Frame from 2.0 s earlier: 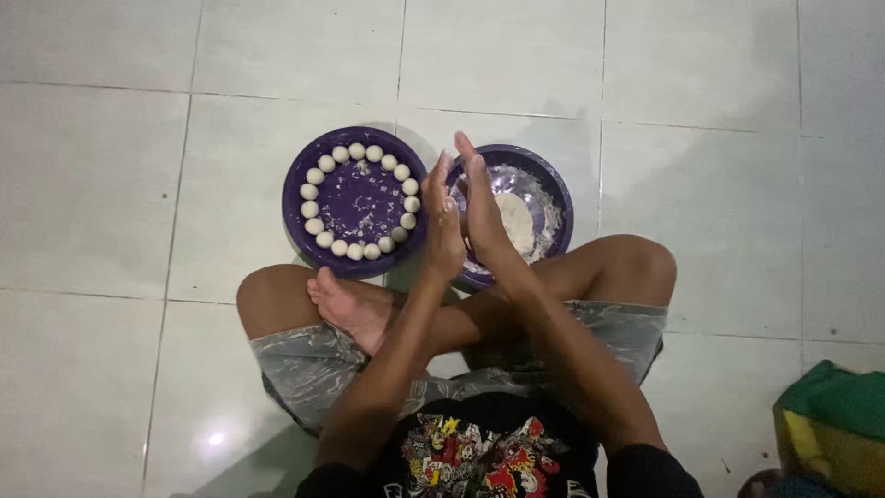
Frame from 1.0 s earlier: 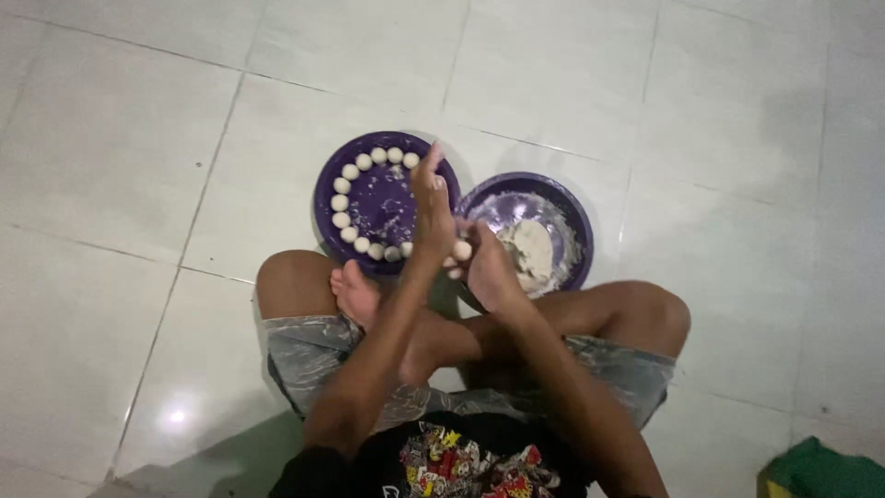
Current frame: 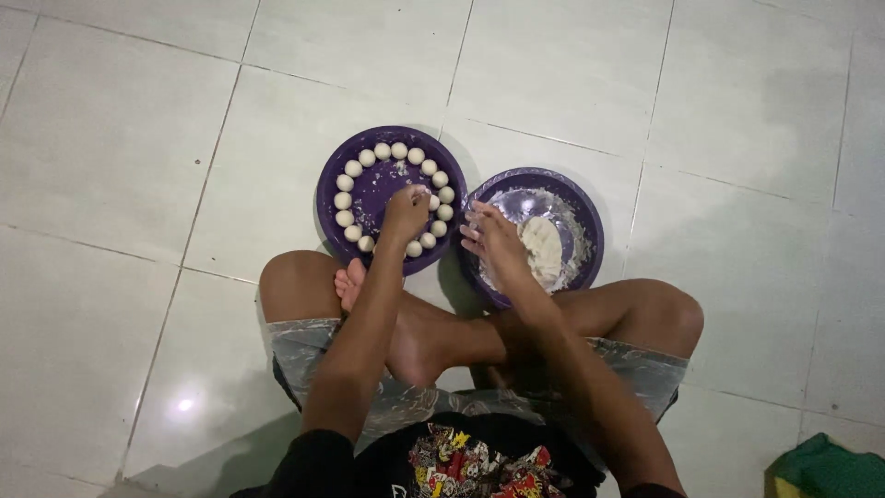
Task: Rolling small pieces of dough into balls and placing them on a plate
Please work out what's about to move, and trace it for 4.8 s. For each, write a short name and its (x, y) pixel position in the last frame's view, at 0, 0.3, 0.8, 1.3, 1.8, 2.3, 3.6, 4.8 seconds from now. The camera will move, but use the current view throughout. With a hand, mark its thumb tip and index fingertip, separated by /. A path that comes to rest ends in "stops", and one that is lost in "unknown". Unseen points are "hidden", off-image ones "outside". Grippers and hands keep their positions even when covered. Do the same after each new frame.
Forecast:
small white dough ball: (431, 202) (433, 182) stops
left hand: (427, 192)/(427, 189) (429, 216)/(427, 216) (449, 223)/(443, 216) (455, 235)/(446, 236) (488, 258)/(493, 234) (501, 262)/(499, 229) (492, 250)/(494, 248) (503, 237)/(498, 202)
right hand: (479, 215)/(476, 202) (483, 216)/(478, 202) (483, 226)/(473, 215) (496, 223)/(486, 212) (502, 252)/(500, 236) (506, 226)/(507, 225) (522, 270)/(525, 244) (530, 183)/(491, 205)

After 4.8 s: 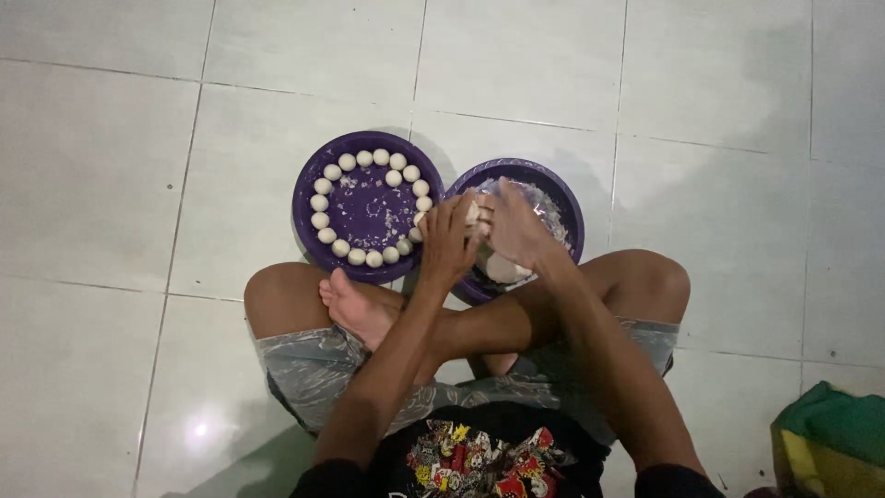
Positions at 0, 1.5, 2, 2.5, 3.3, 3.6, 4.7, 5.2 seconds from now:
small white dough ball: (473, 214) (457, 240) (484, 215) (496, 219) (453, 228) (450, 236) hidden hidden
left hand: (481, 227)/(472, 193) (436, 207)/(466, 211) (486, 215)/(474, 179) (485, 213)/(487, 192) (440, 206)/(467, 214) (437, 207)/(466, 205) (466, 201)/(456, 165) (490, 239)/(476, 194)
right hand: (500, 171)/(466, 197) (454, 248)/(465, 219) (476, 193)/(467, 185) (534, 172)/(511, 157) (494, 227)/(483, 226) (460, 236)/(454, 231) (490, 207)/(486, 189) (534, 197)/(511, 166)

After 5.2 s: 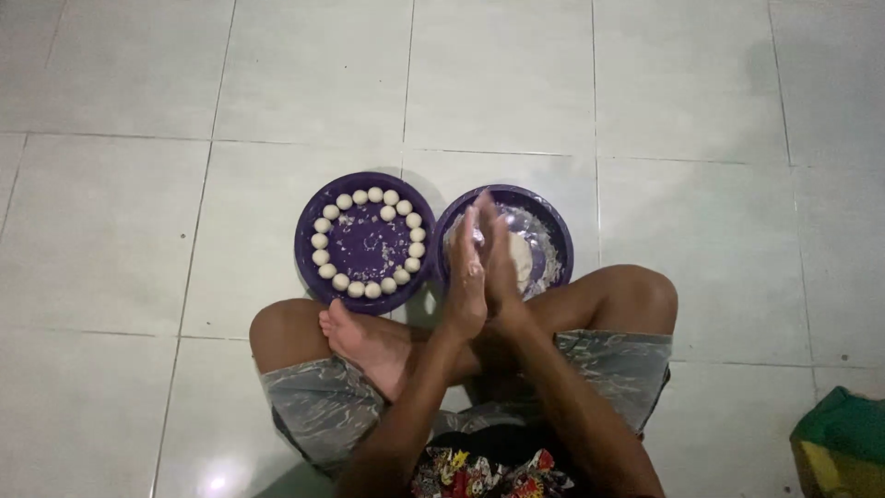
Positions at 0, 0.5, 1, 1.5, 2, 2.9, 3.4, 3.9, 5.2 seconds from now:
left hand: (472, 261)/(455, 220) (454, 239)/(454, 199) (453, 232)/(450, 194) (445, 228)/(438, 195) (449, 240)/(444, 202) (453, 226)/(446, 190) (476, 228)/(454, 191) (472, 236)/(466, 202) (496, 238)/(503, 208)
right hand: (505, 218)/(484, 192) (490, 235)/(476, 213) (501, 221)/(479, 200) (478, 219)/(456, 201) (489, 216)/(464, 201) (499, 213)/(469, 193) (502, 219)/(480, 197) (507, 211)/(484, 188) (529, 213)/(509, 189)

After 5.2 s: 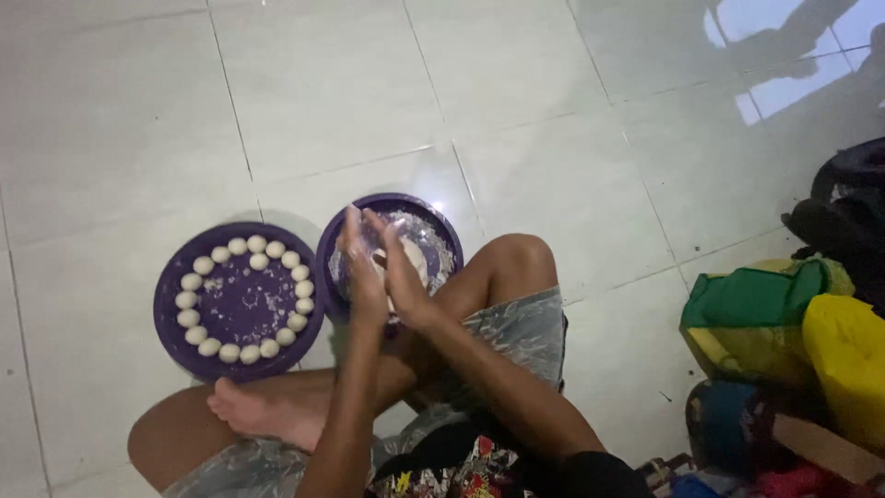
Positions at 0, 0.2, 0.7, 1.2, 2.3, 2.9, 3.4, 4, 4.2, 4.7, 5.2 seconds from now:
small white dough ball: (380, 260) (373, 263) hidden hidden hidden hidden hidden (343, 284) (340, 281) (344, 280) (348, 279)
left hand: (372, 256)/(371, 223) (368, 255)/(364, 221) (327, 261)/(315, 229) (322, 264)/(309, 232) (318, 265)/(304, 232) (308, 261)/(296, 226) (329, 272)/(311, 236) (316, 264)/(305, 223) (328, 262)/(310, 234) (317, 258)/(300, 224) (326, 275)/(316, 234)
right hand: (389, 225)/(366, 205) (387, 221)/(364, 202) (353, 238)/(322, 226) (349, 241)/(322, 223) (346, 238)/(320, 225) (343, 243)/(311, 228) (349, 252)/(326, 237) (343, 234)/(318, 220) (343, 228)/(317, 208) (335, 245)/(305, 229) (353, 233)/(327, 215)

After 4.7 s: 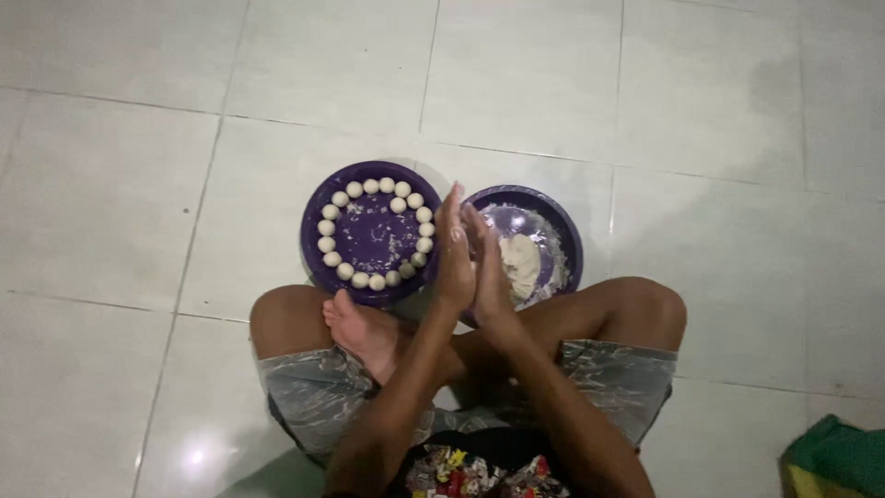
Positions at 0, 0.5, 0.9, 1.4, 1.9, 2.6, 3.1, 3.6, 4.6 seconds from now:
small white dough ball: (481, 257) (485, 258) (488, 258) hidden hidden hidden hidden (504, 246) (546, 257)
left hand: (466, 227)/(461, 191) (474, 247)/(471, 206) (475, 232)/(478, 202) (484, 234)/(491, 213) (478, 220)/(490, 209) (480, 235)/(477, 198) (486, 234)/(488, 189) (491, 238)/(490, 196) (546, 238)/(552, 191)
right hand: (499, 223)/(471, 197) (515, 219)/(491, 192) (516, 227)/(490, 201) (531, 218)/(503, 191) (524, 218)/(498, 188) (526, 219)/(499, 188) (535, 222)/(508, 191) (536, 220)/(510, 190) (594, 228)/(579, 201)

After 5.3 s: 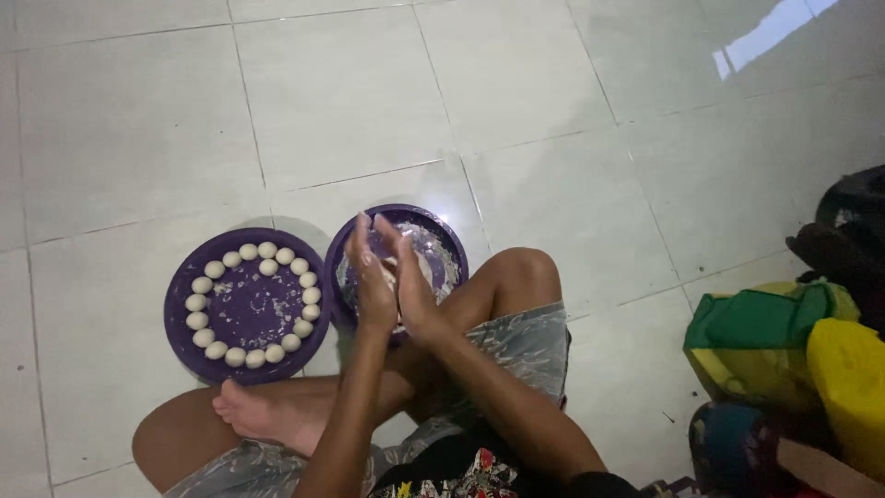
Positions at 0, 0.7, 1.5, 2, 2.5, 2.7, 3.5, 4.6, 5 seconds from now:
small white dough ball: (389, 275) (368, 287) hidden hidden hidden hidden hidden hidden hidden
left hand: (365, 258)/(361, 217) (349, 277)/(345, 247) (337, 263)/(325, 234) (359, 265)/(348, 239) (379, 271)/(342, 234) (356, 273)/(348, 247) (316, 269)/(304, 236) (326, 290)/(318, 240) (328, 277)/(313, 243)
right hand: (422, 234)/(405, 213) (378, 240)/(357, 219) (367, 245)/(352, 247) (376, 227)/(364, 239) (381, 240)/(363, 237) (379, 244)/(357, 237) (344, 257)/(326, 246) (339, 238)/(326, 230) (347, 249)/(331, 239)

